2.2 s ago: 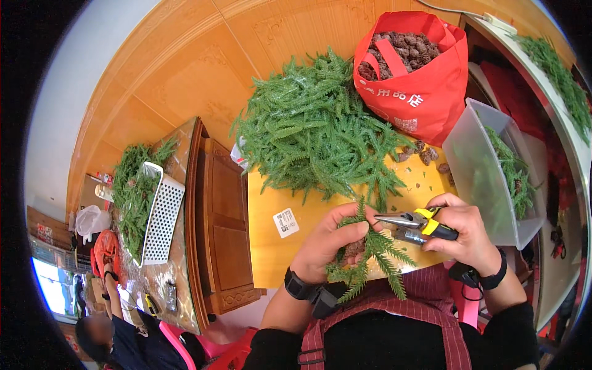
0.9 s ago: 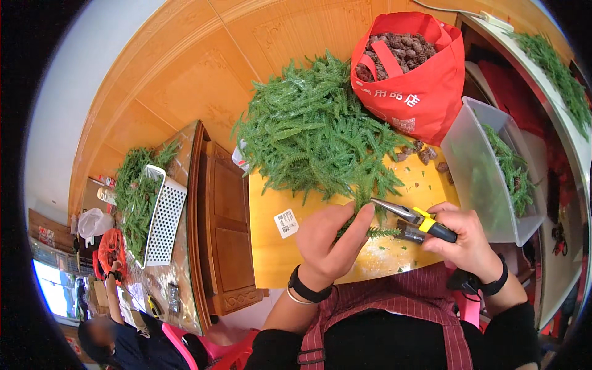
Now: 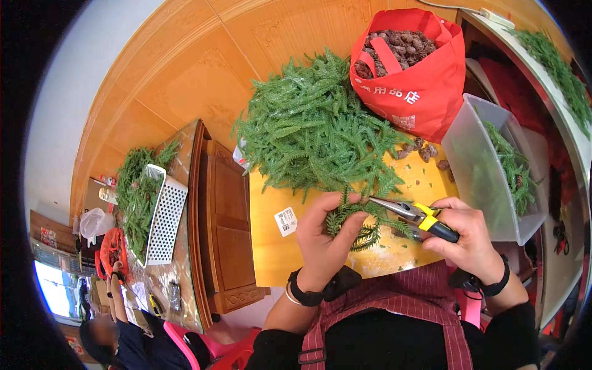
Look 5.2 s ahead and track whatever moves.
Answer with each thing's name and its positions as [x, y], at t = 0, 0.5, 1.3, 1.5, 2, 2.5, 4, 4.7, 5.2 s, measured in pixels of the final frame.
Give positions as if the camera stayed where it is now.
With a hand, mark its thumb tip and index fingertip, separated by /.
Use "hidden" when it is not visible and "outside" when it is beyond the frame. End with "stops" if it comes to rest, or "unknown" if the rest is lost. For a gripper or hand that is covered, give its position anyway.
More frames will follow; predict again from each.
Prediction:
yellow and black needle-nose pliers: [419, 216] [418, 217] [418, 241] [420, 246] [416, 248] [414, 249] [416, 246] [430, 227] [416, 220]
left hand: [356, 211]/[348, 197] [361, 214]/[353, 200] [367, 226]/[360, 207] [370, 228]/[366, 210] [362, 224]/[360, 212] [363, 222]/[357, 207] [363, 223]/[359, 212] [355, 218]/[344, 208] [366, 222]/[357, 210]
right hand: [422, 251]/[430, 231] [421, 250]/[436, 232] [437, 246]/[440, 265] [442, 236]/[455, 263] [448, 237]/[455, 272] [441, 268]/[419, 297] [442, 261]/[448, 281] [438, 262]/[428, 253] [421, 253]/[427, 229]

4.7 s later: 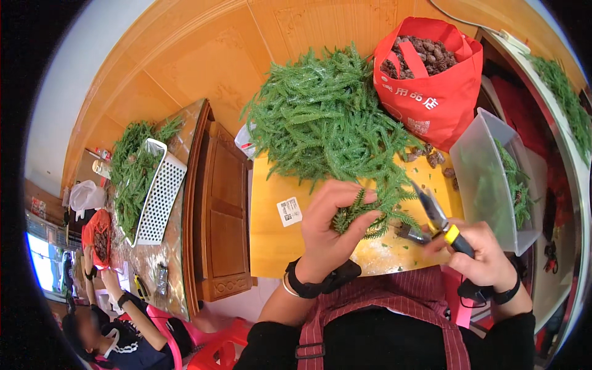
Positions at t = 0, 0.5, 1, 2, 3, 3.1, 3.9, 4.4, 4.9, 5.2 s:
yellow and black needle-nose pliers: [444, 228] [428, 220] [426, 220] [426, 217] [432, 215] [432, 215] [423, 224] [423, 225] [429, 215] [430, 217]
green sprig with pine cone: [372, 213] [375, 220] [373, 221] [373, 217] [374, 224] [374, 224] [372, 247] [374, 248] [373, 240] [374, 242]
left hand: [375, 212]/[365, 200] [384, 217]/[379, 203] [381, 218]/[374, 207] [376, 213]/[371, 203] [371, 207]/[372, 192] [371, 207]/[373, 192] [375, 228]/[377, 222] [375, 228]/[377, 222] [368, 212]/[379, 200] [367, 217]/[376, 206]
right hand: [452, 261]/[438, 253] [431, 253]/[438, 231] [431, 248]/[446, 228] [428, 244]/[444, 226] [434, 251]/[449, 233] [435, 251]/[449, 233] [431, 261]/[447, 234] [426, 253]/[439, 230] [435, 254]/[445, 227] [435, 254]/[446, 225]

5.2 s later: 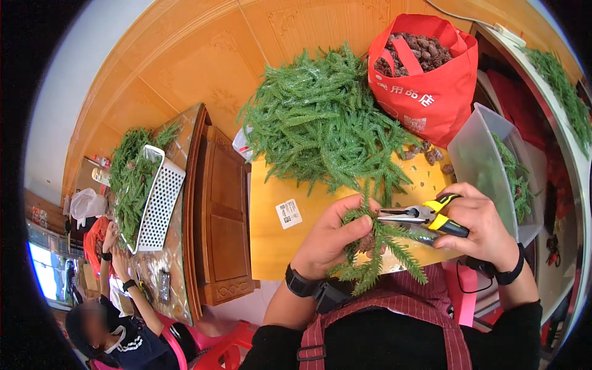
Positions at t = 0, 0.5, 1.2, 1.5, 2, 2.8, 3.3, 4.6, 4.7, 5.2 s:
yellow and black needle-nose pliers: [428, 216] [427, 219] [430, 214] [431, 216] [435, 211] [427, 212] [442, 192] [433, 198] stops
green sprig with pine cone: [372, 242] [374, 246] [377, 242] [377, 245] [372, 221] [371, 214] [375, 201] [416, 218] stops
left hand: [364, 217]/[373, 206] [370, 225]/[377, 215] [370, 219]/[378, 210] [371, 225]/[379, 212] [376, 212]/[367, 198] [380, 206]/[367, 194] [358, 192]/[363, 177] [410, 208]/[406, 203] [407, 206]/[404, 203] [395, 204]/[398, 202]
right hand: [435, 252]/[445, 223] [435, 255]/[449, 224] [435, 243]/[448, 220] [438, 247]/[450, 220] [442, 244]/[457, 221] [426, 243]/[446, 224] [447, 219]/[446, 220] [417, 229]/[429, 209] [418, 229]/[427, 211] [421, 226]/[427, 216]

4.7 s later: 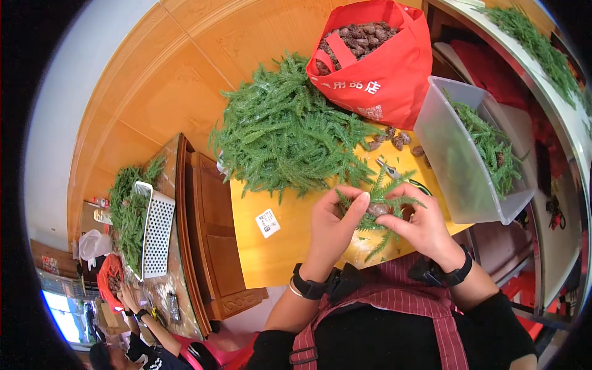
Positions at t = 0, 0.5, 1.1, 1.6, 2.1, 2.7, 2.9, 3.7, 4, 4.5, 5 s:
green sprig with pine cone: [377, 209] [379, 208] [447, 190] [517, 138] hidden hidden hidden hidden hidden hidden hidden
green artificial pine sprig: hidden hidden hidden hidden hidden hidden hidden hidden [254, 138] [275, 130] [318, 144]
left hand: [365, 199]/[363, 196] [355, 198]/[359, 195] [330, 196]/[334, 179] [315, 198]/[318, 188] [263, 181]/[263, 168] [261, 190]/[267, 182] [262, 189]/[268, 181] outside/[192, 367] outside outside outside
right hand: [382, 220]/[390, 200] [386, 216]/[391, 204] [450, 200]/[463, 187] [527, 150]/[532, 139] [438, 201]/[437, 205] [330, 149]/[333, 144] [317, 175]/[314, 160] [249, 131]/[255, 128] [263, 132]/[251, 128] [284, 111]/[280, 107] [329, 120]/[326, 124]

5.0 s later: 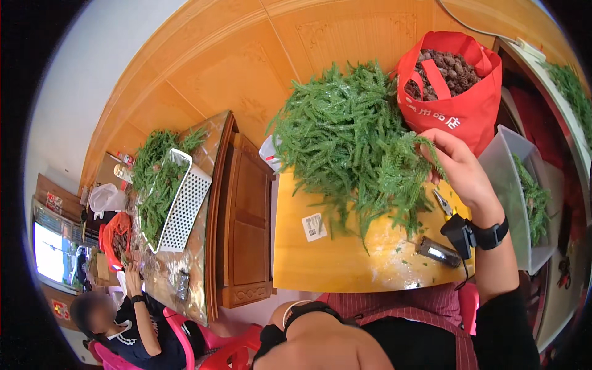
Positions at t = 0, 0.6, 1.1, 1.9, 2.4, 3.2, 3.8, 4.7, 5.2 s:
green artificial pine sprig: [404, 166] [413, 194] [401, 204] [410, 212] [419, 223] [420, 217] [420, 216] [418, 224] [414, 223]
left hand: outside [396, 209]/[387, 195] [379, 204]/[377, 194] [401, 215]/[395, 208] [420, 242]/[405, 197] [423, 239]/[399, 179] [422, 241]/[388, 174] [405, 217]/[405, 203] [405, 216]/[402, 207]
right hand: [420, 147]/[415, 150] [430, 192]/[428, 181] [412, 230]/[417, 217] [441, 211]/[443, 187] [433, 211]/[435, 202] [434, 211]/[440, 202] [437, 209]/[439, 196] [433, 218]/[433, 213] [428, 218]/[427, 210]

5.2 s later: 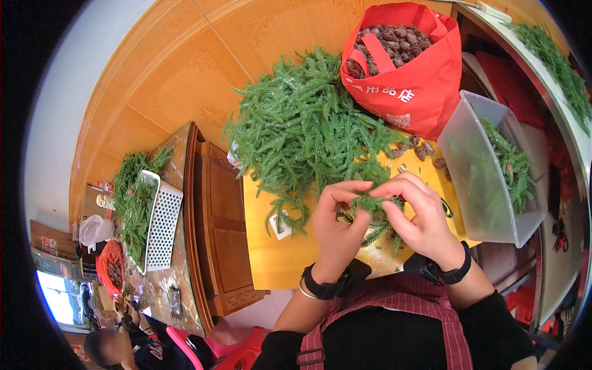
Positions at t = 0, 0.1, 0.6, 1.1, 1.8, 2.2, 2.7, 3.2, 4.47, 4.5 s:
green artificial pine sprig: [373, 211] [373, 211] [374, 209] [369, 211] [366, 215] [364, 222] [361, 210] [364, 218] [373, 221] [372, 221]
left hand: [365, 204]/[358, 196] [363, 202]/[356, 195] [357, 202]/[351, 196] [367, 203]/[364, 196] [364, 207]/[360, 205] [365, 206]/[361, 205] [349, 203]/[349, 197] [327, 184]/[319, 180] [358, 209]/[351, 200] [359, 210]/[353, 201]
right hand: [388, 204]/[384, 196] [390, 204]/[384, 194] [384, 204]/[387, 192] [380, 203]/[370, 183] [384, 209]/[368, 196] [380, 206]/[382, 198] [397, 183]/[376, 167] [400, 203]/[385, 187] [369, 207]/[368, 197] [370, 208]/[369, 197]

